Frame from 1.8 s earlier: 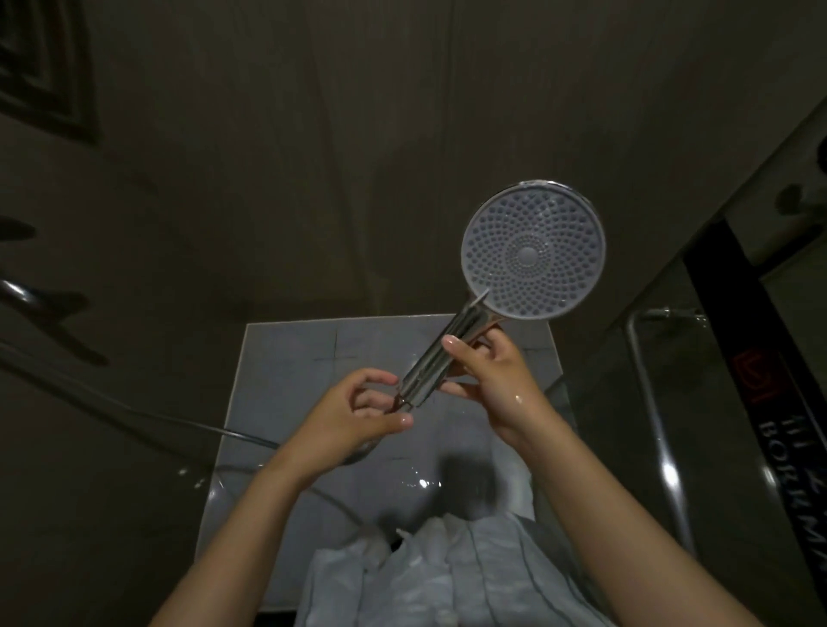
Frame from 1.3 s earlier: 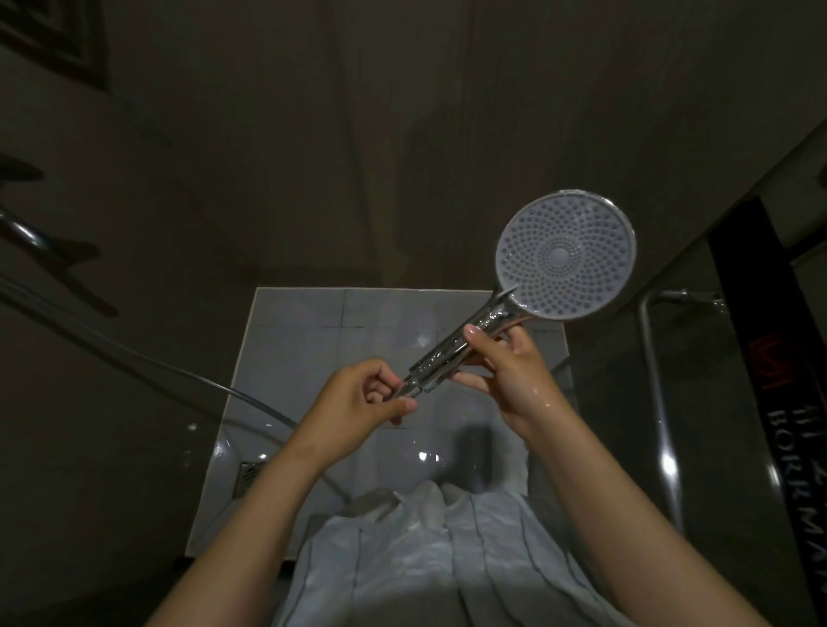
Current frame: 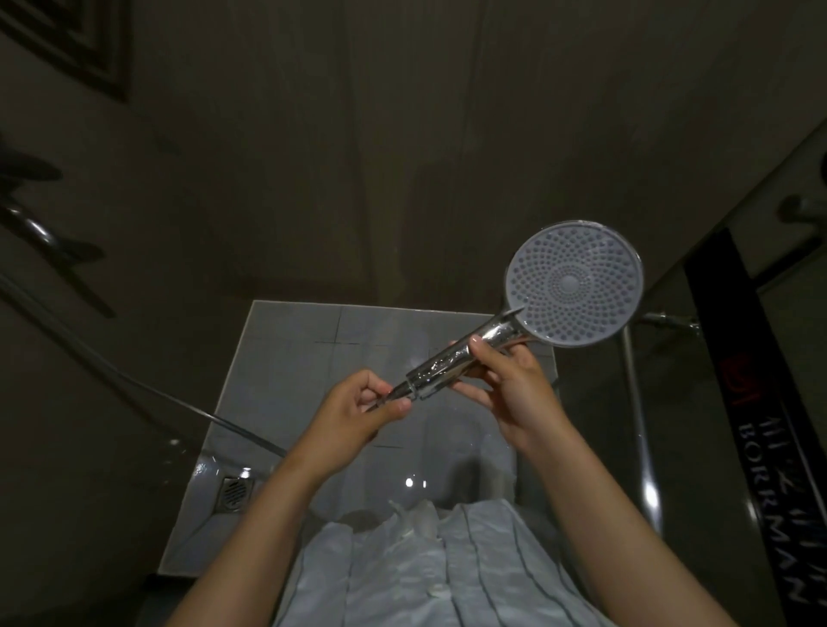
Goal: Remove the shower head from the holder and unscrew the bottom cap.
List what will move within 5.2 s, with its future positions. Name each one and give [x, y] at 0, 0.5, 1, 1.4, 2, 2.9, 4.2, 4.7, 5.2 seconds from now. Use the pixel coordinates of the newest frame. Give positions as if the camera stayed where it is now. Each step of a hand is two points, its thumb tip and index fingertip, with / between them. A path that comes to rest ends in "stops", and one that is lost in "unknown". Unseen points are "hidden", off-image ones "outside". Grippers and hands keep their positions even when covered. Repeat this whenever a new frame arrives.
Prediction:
round chrome shower head: [548, 301] [553, 290] [552, 293] [551, 292] [552, 287] stops
metal shower hose with chrome end cap: [226, 424] [225, 406] [221, 408] [219, 422] [223, 391] [225, 400] [217, 399] [219, 410] [223, 399]
left hand: [405, 401]/[391, 401] [399, 378]/[403, 402] [417, 410]/[395, 396] [402, 381]/[399, 401] [411, 391]/[389, 391] [412, 399]/[399, 393] [397, 374]/[392, 401] [403, 385]/[387, 389] [392, 363]/[398, 404]
right hand: [469, 341]/[472, 337] [474, 331]/[475, 326] [472, 331]/[474, 329] [473, 331]/[474, 327] [476, 324]/[477, 322] [476, 326]/[475, 325] [479, 325]/[476, 321] stops

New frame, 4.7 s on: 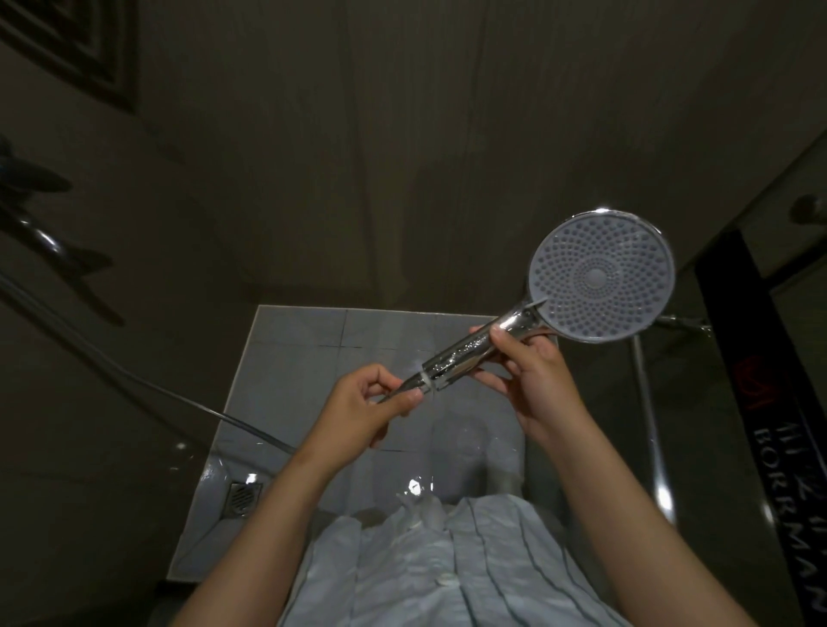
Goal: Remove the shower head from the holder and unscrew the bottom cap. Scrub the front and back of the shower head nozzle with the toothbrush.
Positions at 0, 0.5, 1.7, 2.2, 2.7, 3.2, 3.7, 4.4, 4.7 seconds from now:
round chrome shower head: [571, 295] [570, 291] [561, 223] [470, 155] [330, 71] outside outside outside outside
metal shower hose with chrome end cap: [233, 420] [236, 409] [235, 416] [228, 385] [178, 391] [87, 329] [120, 309] [120, 72] [114, 26]
left hand: [415, 392]/[400, 397] [404, 370]/[410, 411] [389, 334]/[387, 346] [430, 326]/[414, 299] [369, 261]/[355, 239] [285, 196]/[253, 162] [193, 129]/[162, 112] outside outside
right hand: [489, 328]/[488, 326] [490, 326]/[489, 324] [486, 285]/[481, 281] [422, 237]/[428, 238] [324, 184]/[340, 176] [210, 104]/[226, 88] [105, 45]/[111, 43] outside outside

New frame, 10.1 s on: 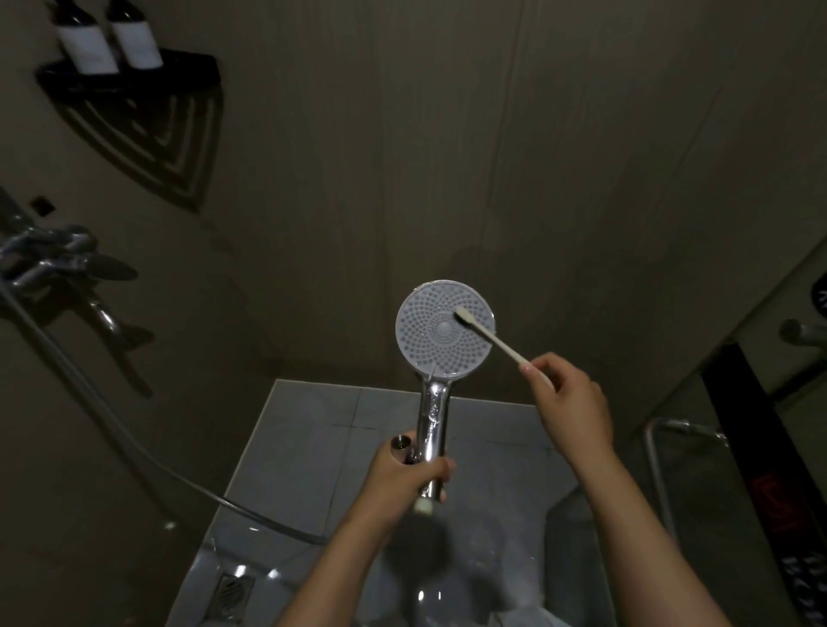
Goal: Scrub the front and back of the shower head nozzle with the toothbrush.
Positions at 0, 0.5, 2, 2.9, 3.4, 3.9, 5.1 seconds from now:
round chrome shower head: [442, 350] [434, 341] [424, 350] [431, 343] [427, 336] [428, 343] [441, 348]
metal shower hose with chrome end cap: [226, 503] [239, 460] [232, 478] [240, 468] [233, 496] [239, 480] [243, 475]
white toothbrush: [501, 345] [482, 355] [502, 343] [487, 357] [480, 359] [467, 384] [445, 372]
left hand: [452, 469]/[442, 455] [453, 461]/[446, 450] [439, 458]/[434, 452] [445, 454]/[438, 450] [445, 452]/[439, 446] [448, 458]/[442, 455] [455, 467]/[442, 458]
right hand: [525, 364]/[530, 382] [501, 373]/[505, 390] [525, 361]/[529, 377] [511, 371]/[508, 388] [507, 376]/[510, 401] [496, 396]/[504, 426] [468, 391]/[473, 422]

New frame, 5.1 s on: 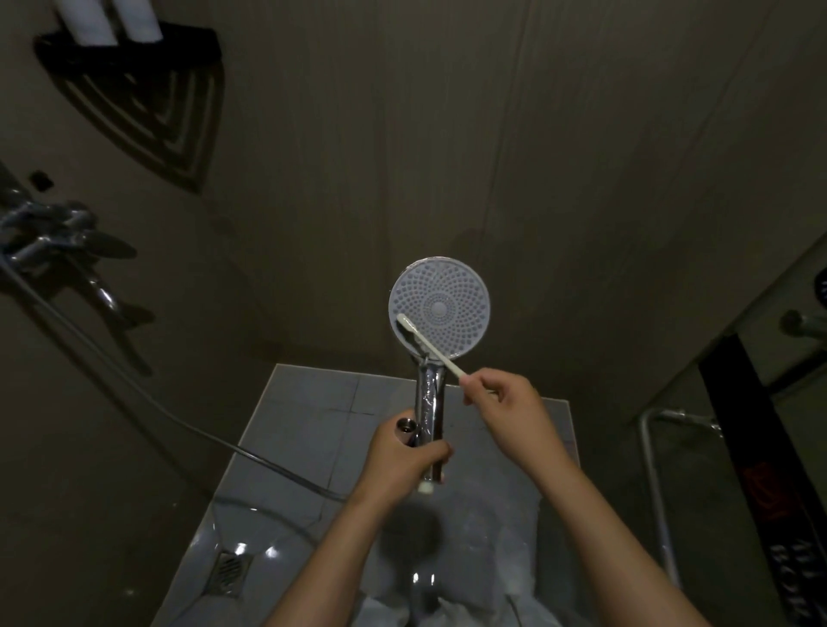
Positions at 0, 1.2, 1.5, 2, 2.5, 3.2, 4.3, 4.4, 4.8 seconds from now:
round chrome shower head: [437, 331] [433, 337] [439, 340] [433, 334] [451, 342] [448, 340] [469, 333] [468, 326] [450, 324]
metal shower hose with chrome end cap: [236, 450] [223, 453] [222, 470] [221, 463] [223, 460] [231, 455] [227, 460] stops
white toothbrush: [439, 354] [451, 331] [477, 306] [468, 316] [467, 299] [462, 300] [478, 302] [505, 294] [482, 337]
left hand: [448, 449]/[435, 439] [432, 453]/[424, 445] [432, 453]/[426, 442] [438, 452]/[430, 440] [433, 456]/[423, 448] [430, 448]/[419, 443] [448, 452]/[435, 445] stops
right hand: [462, 374]/[466, 404] [479, 341]/[480, 360] [504, 314]/[510, 335] [495, 335]/[500, 360] [492, 327]/[497, 358] [488, 317]/[503, 350] [507, 328]/[507, 361] [529, 322]/[523, 355] [512, 360]/[525, 394]

